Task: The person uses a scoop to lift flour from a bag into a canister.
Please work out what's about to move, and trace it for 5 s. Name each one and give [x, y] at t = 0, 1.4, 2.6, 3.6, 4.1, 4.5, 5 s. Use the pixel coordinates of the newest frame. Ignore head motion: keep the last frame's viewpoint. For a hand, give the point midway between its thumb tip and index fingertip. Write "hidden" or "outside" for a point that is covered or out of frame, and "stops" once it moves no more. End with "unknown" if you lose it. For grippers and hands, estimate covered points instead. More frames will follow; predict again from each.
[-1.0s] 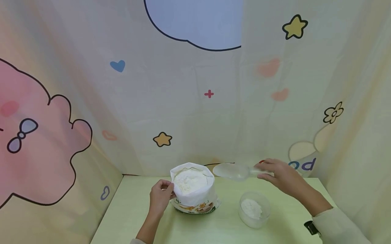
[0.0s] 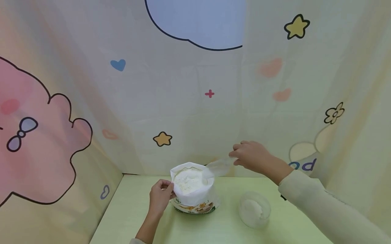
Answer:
clear plastic scoop: [219, 168] [207, 173] [202, 175] [205, 175] [207, 175] [208, 175] [211, 175]
right hand: [234, 160] [219, 163] [213, 168] [222, 170] [223, 172] [224, 172] [228, 172]

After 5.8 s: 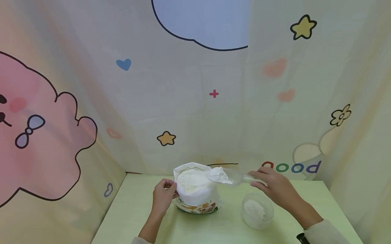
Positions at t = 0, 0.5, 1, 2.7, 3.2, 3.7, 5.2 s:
clear plastic scoop: [230, 177] [247, 185] [264, 193] [275, 201] [275, 200] [275, 200] [273, 192]
right hand: [249, 176] [265, 184] [280, 192] [286, 192] [283, 190] [283, 189] [282, 182]

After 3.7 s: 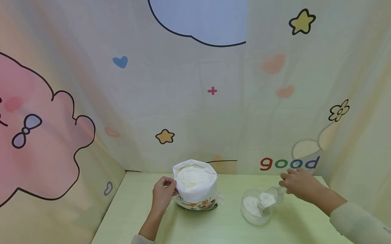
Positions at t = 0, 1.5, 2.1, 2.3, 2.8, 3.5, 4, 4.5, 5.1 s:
clear plastic scoop: [274, 196] [272, 188] [274, 189] [273, 191] [270, 191] [257, 181] [244, 170] [229, 168] [222, 169]
right hand: [282, 185] [281, 178] [286, 184] [286, 187] [283, 190] [271, 180] [259, 169] [246, 164] [238, 161]

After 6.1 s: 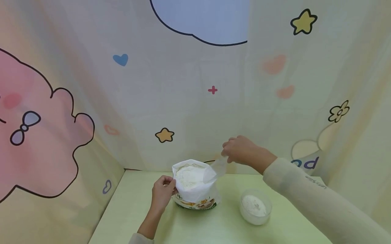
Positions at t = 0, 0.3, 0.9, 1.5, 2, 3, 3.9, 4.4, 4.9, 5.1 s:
clear plastic scoop: [217, 167] [213, 170] [207, 174] [201, 176] [200, 176] [205, 174] [208, 173] [217, 170] [230, 172] [238, 174]
right hand: [228, 158] [224, 161] [216, 167] [210, 171] [210, 172] [221, 170] [224, 170] [234, 170] [248, 172] [256, 175]

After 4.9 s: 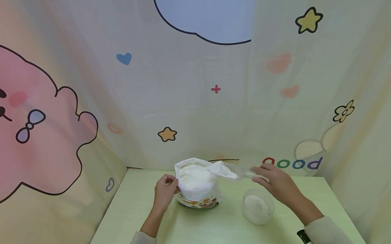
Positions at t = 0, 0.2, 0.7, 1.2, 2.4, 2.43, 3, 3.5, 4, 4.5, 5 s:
clear plastic scoop: [233, 171] [241, 174] [259, 180] [270, 188] [273, 197] [273, 197] [276, 197] [278, 195] [278, 194] [277, 193] [276, 191]
right hand: [251, 172] [258, 175] [277, 182] [286, 188] [283, 190] [283, 190] [286, 187] [288, 186] [287, 185] [285, 182] [285, 180]

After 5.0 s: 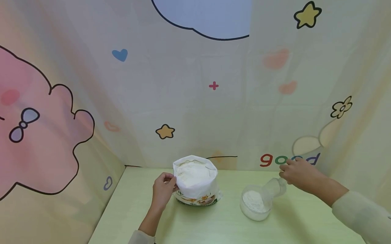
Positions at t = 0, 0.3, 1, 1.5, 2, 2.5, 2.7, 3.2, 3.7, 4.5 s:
clear plastic scoop: [274, 188] [274, 189] [274, 189] [270, 191] [266, 190] [260, 181] [254, 176] [240, 166] [228, 163] [220, 161]
right hand: [283, 176] [283, 177] [287, 183] [283, 190] [280, 190] [274, 181] [270, 177] [255, 164] [244, 157] [232, 152]

